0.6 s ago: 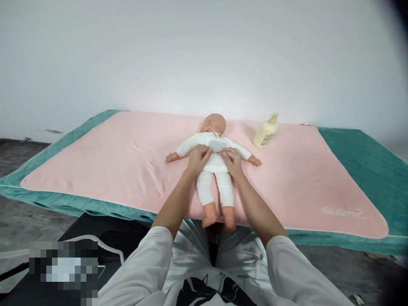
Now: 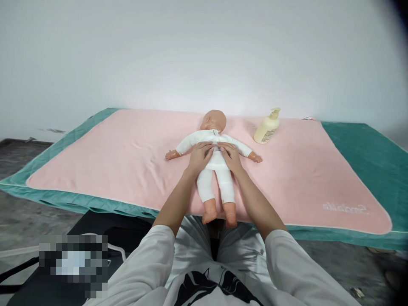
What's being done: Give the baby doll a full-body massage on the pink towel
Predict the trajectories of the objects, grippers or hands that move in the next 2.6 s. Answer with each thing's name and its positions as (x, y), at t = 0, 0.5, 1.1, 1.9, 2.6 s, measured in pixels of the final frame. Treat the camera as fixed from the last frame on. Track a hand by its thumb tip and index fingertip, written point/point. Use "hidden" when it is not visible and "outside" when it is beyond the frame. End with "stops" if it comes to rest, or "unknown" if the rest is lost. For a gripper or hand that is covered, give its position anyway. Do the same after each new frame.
left hand: (213, 149)/(216, 146) (214, 144)/(214, 139) (213, 141)/(214, 141) (213, 140)/(214, 138) (192, 137)/(199, 140)
right hand: (221, 148)/(215, 145) (221, 141)/(215, 140) (219, 140)/(214, 140) (217, 141)/(213, 136) (226, 140)/(221, 134)

